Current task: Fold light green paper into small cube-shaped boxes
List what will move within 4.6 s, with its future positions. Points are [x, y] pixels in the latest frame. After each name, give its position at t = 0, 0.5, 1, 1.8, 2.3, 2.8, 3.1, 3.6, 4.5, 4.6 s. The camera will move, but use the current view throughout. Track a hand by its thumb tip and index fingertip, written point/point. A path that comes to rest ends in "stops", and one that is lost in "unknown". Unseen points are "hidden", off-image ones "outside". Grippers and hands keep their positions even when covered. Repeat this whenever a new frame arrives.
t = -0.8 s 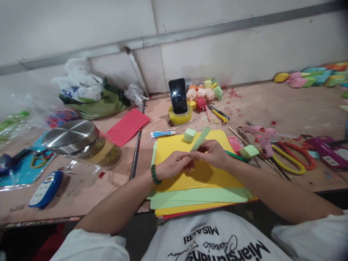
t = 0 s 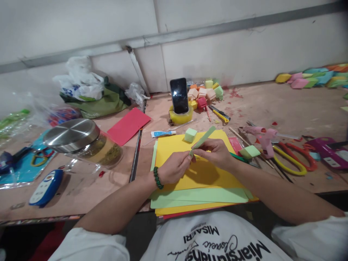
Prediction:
light green paper strip: [202, 140] [204, 144] [194, 174] [204, 142] [200, 172] [201, 175] [196, 178] [187, 170] [188, 172] [188, 173]
left hand: [191, 156]/[192, 164] [190, 154]/[190, 164] [190, 152]/[193, 163] [192, 153]/[196, 164] [192, 152]/[192, 166] [193, 152]/[191, 165] [193, 153]/[197, 163] [192, 153]/[196, 162] [198, 157]/[196, 171] [200, 159]/[197, 173]
right hand: [191, 153]/[192, 155] [194, 151]/[194, 153] [197, 162]/[191, 163] [195, 152]/[195, 156] [197, 162]/[189, 160] [197, 162]/[190, 160] [196, 163]/[191, 163] [194, 166]/[188, 163] [193, 155]/[194, 156] [193, 154]/[195, 158]

